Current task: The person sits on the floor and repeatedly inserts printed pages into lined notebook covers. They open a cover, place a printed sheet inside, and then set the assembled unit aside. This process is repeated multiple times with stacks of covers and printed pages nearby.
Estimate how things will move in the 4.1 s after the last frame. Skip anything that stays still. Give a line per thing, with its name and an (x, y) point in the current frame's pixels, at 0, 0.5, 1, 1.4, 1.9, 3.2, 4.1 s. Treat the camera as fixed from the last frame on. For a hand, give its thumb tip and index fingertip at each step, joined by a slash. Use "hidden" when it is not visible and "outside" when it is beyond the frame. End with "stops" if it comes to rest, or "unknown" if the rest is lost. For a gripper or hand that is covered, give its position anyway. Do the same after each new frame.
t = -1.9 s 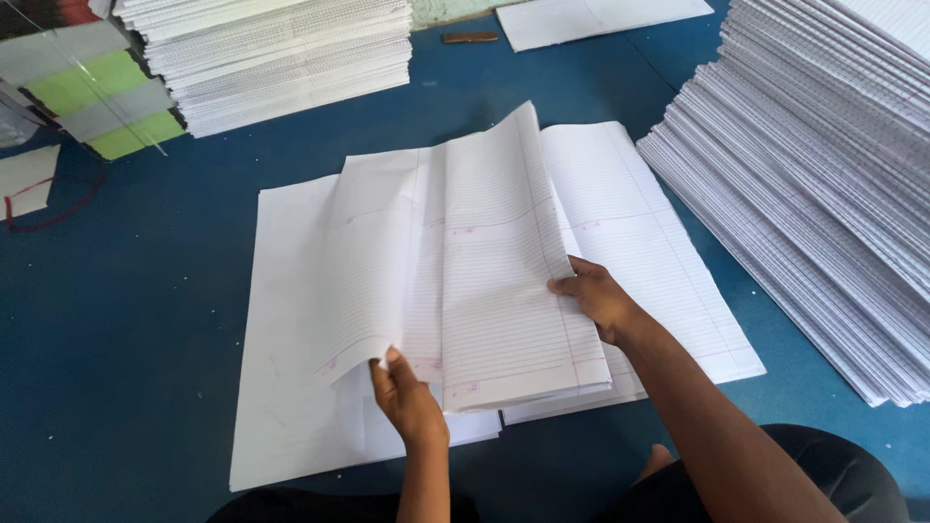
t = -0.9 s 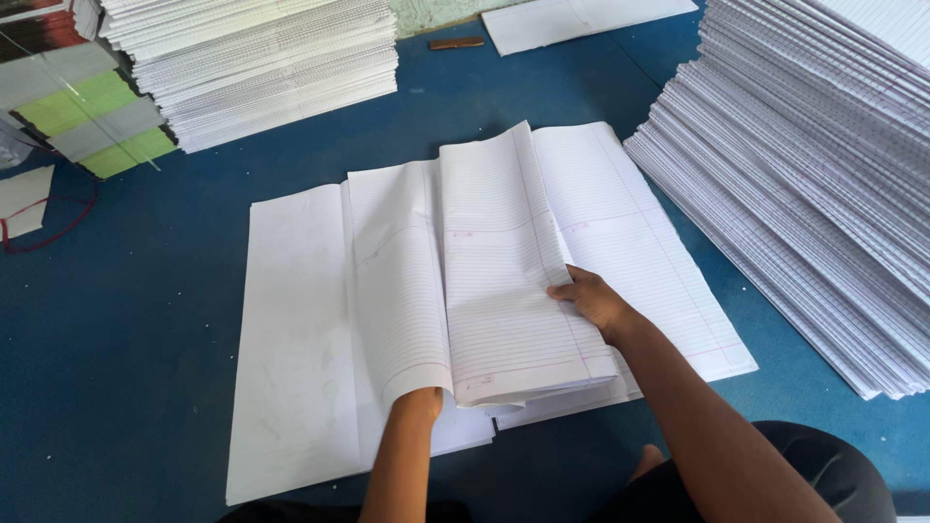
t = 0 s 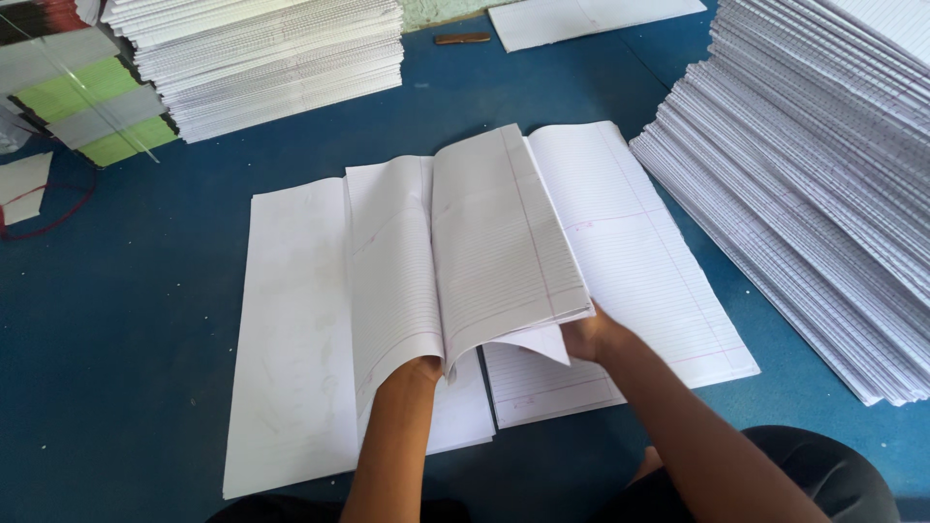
folded bundle of lined sheets: (480, 254) (482, 282) (480, 286) (510, 278) (521, 280) (535, 269) (535, 246)
left hand: (392, 270)/(436, 249) (406, 319)/(454, 296) (343, 324)/(395, 302) (461, 284)/(490, 266) (483, 304)/(483, 299) (510, 348)/(507, 335) (493, 290)/(495, 281)
right hand: (539, 268)/(517, 280) (544, 280)/(556, 278) (558, 299)/(572, 281) (562, 299)/(567, 283) (557, 292)/(560, 292) (569, 279)/(578, 277) (570, 269)/(569, 254)

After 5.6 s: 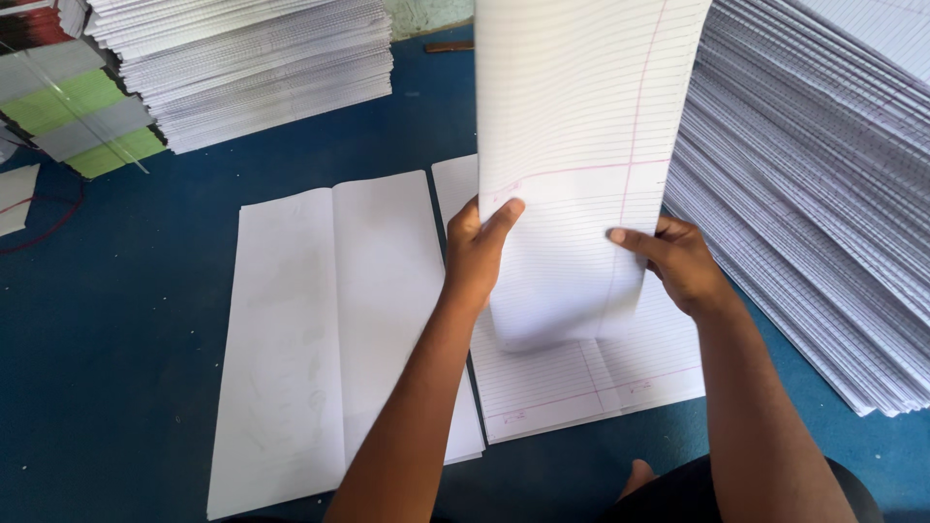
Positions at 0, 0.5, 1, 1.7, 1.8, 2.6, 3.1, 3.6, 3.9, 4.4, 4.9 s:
folded bundle of lined sheets: (574, 167) (612, 194) (660, 250) (645, 269) (645, 269) (642, 270) (641, 270) (642, 270) (642, 271) (627, 241) (627, 238)
lined sheet with pink margins: (581, 370) (581, 370) (581, 370) (530, 285) (531, 284) (528, 284) (526, 283) (527, 283) (528, 283) (531, 282) (534, 279)
left hand: (520, 203)/(521, 196) (549, 199)/(543, 198) (484, 318)/(471, 318) (488, 349)/(465, 346) (488, 347)/(465, 345) (486, 342)/(479, 356) (480, 330)/(477, 338) (481, 340)/(469, 333) (486, 345)/(475, 338) (502, 308)/(493, 322) (508, 305)/(501, 321)
right hand: (613, 233)/(611, 229) (649, 232)/(647, 215) (691, 254)/(705, 247) (674, 277)/(681, 274) (673, 277)/(676, 272) (671, 276)/(675, 269) (669, 276)/(674, 270) (668, 276)/(672, 270) (667, 275)/(674, 270) (657, 253)/(670, 245) (659, 246)/(667, 230)

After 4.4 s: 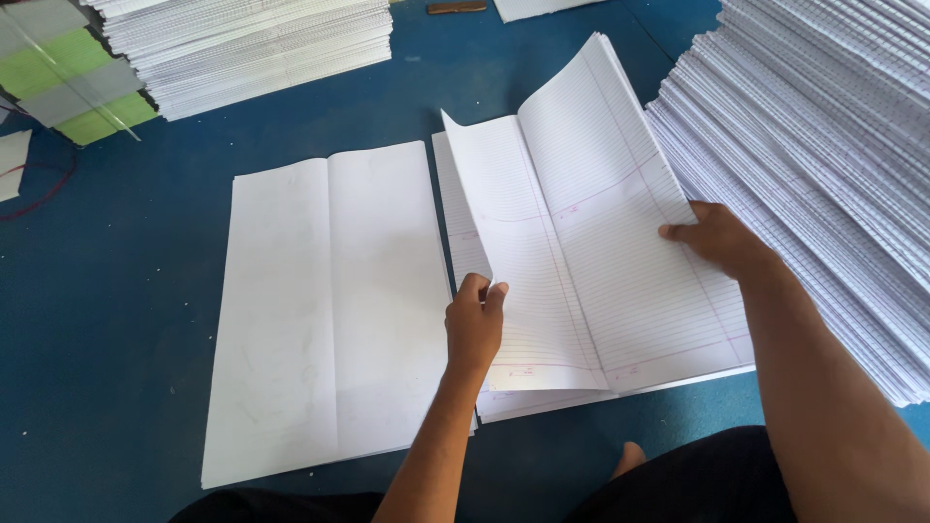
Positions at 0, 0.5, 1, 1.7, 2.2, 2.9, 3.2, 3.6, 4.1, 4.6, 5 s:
folded bundle of lined sheets: (632, 218) (633, 215) (649, 224) (629, 228) (620, 241) (611, 244) (613, 241) (603, 243) (556, 214) (469, 254) (440, 278)
lined sheet with pink margins: (530, 259) (536, 250) (576, 217) (626, 215) hidden hidden hidden hidden hidden hidden hidden
left hand: (501, 285)/(492, 298) (507, 282)/(500, 298) (597, 255)/(594, 270) (652, 274)/(646, 295) (556, 287)/(569, 301) (569, 295)/(574, 295) (566, 288)/(570, 287) (559, 295)/(557, 299) (430, 282)/(438, 293) (291, 342)/(275, 341) (287, 383)/(242, 386)
right hand: (663, 231)/(677, 223) (665, 223)/(675, 207) (660, 230)/(674, 218) (639, 235)/(678, 205) (657, 237)/(665, 239) (637, 247)/(652, 249) (642, 239)/(665, 248) (632, 258)/(643, 259) (591, 232)/(599, 226) (501, 273)/(502, 268) (476, 302)/(482, 298)

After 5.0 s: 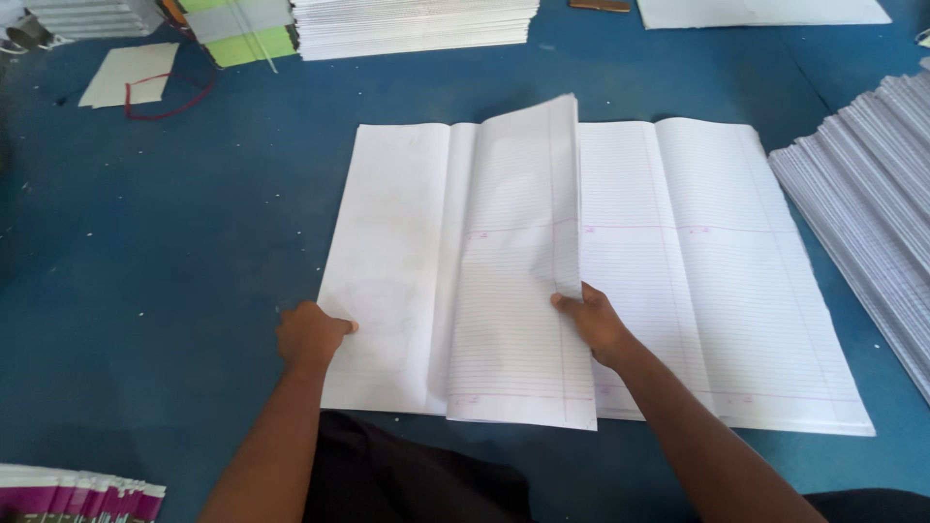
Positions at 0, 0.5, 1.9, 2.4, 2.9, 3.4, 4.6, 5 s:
folded bundle of lined sheets: (523, 264) (524, 270) (526, 259) (530, 255) (564, 259) (566, 262) hidden hidden
printed sheet with instrument pictures: (414, 264) (418, 267) (412, 266) (453, 236) (497, 260) (498, 262) (500, 254) (504, 261)
left hand: (358, 327)/(315, 319) (359, 334)/(304, 319) (348, 288)/(351, 300) (464, 266)/(466, 276) (458, 306)/(447, 287) (452, 310)/(442, 307) (459, 296)/(470, 302) (465, 306)/(472, 309)
right hand: (555, 296)/(557, 294) (553, 303)/(556, 300) (557, 288)/(562, 281) (551, 282)/(555, 274) (542, 291)/(540, 279) (541, 287)/(540, 281) (558, 244)/(550, 267) (551, 254)/(547, 271)

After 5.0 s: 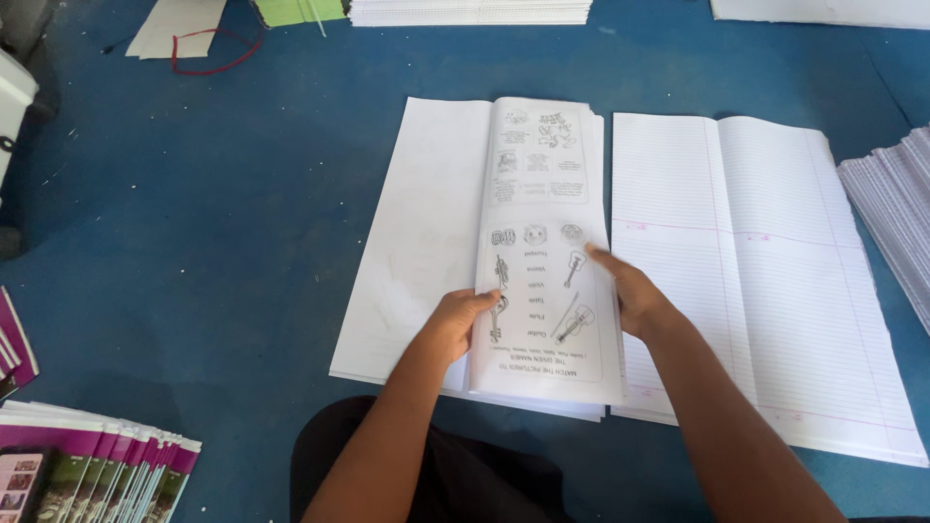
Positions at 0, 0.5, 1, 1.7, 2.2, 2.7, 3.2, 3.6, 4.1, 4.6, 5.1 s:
printed sheet with instrument pictures: (543, 250) (553, 252) (573, 205) (580, 121) (586, 121) (593, 112) (583, 116) (574, 151) (562, 246) stops
left hand: (497, 292)/(502, 295) (491, 247)/(503, 247) (523, 168)/(526, 169) (517, 124)/(524, 110) (497, 173)/(507, 160) (501, 159)/(513, 153) (498, 201)/(508, 197) (509, 207)/(517, 205) (516, 260)/(515, 268) (506, 302)/(502, 305) (506, 298)/(507, 301)
right hand: (591, 248)/(582, 264) (592, 271)/(590, 264) (614, 265)/(613, 241) (617, 189)/(624, 142) (613, 182)/(618, 150) (617, 164)/(620, 138) (606, 174)/(609, 147) (614, 177)/(617, 155) (593, 248)/(601, 239) (590, 258)/(614, 245) (603, 269)/(606, 276)

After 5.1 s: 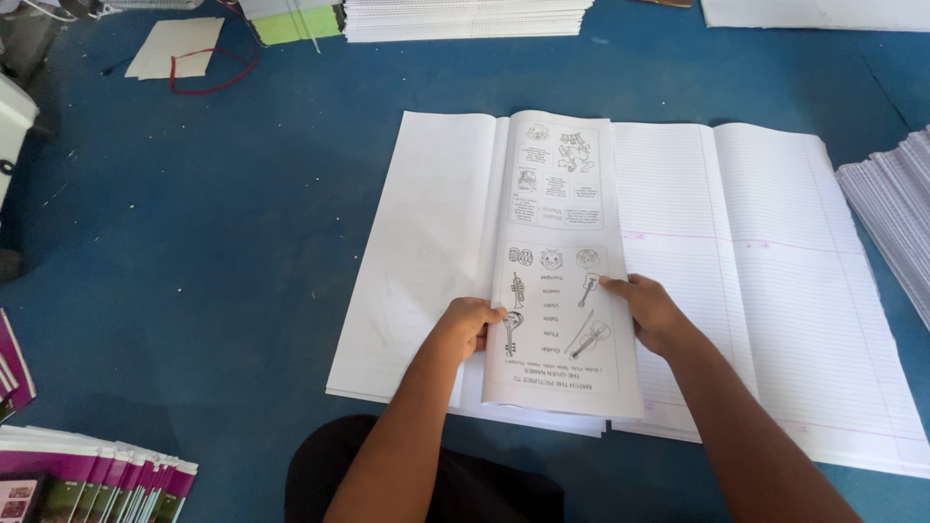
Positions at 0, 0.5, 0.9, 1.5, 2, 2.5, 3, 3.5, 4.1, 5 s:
printed sheet with instrument pictures: (559, 261) (557, 260) (521, 233) (325, 188) (265, 230) (275, 237) (275, 235) (251, 236) stops
left hand: (505, 309)/(507, 312) (512, 307)/(511, 298) (476, 278)/(475, 263) (298, 250)/(298, 237) (245, 288)/(246, 274) (249, 299)/(220, 275) (244, 297)/(249, 283) (293, 250)/(290, 262) (501, 266)/(492, 257) (548, 304)/(555, 294)
right hand: (603, 279)/(607, 285) (592, 291)/(595, 286) (558, 291)/(564, 272) (388, 265)/(400, 240) (329, 302)/(338, 275) (327, 315)/(343, 294) (330, 322)/(335, 294) (350, 281)/(350, 243) (556, 270)/(565, 264) (579, 331)/(618, 323)

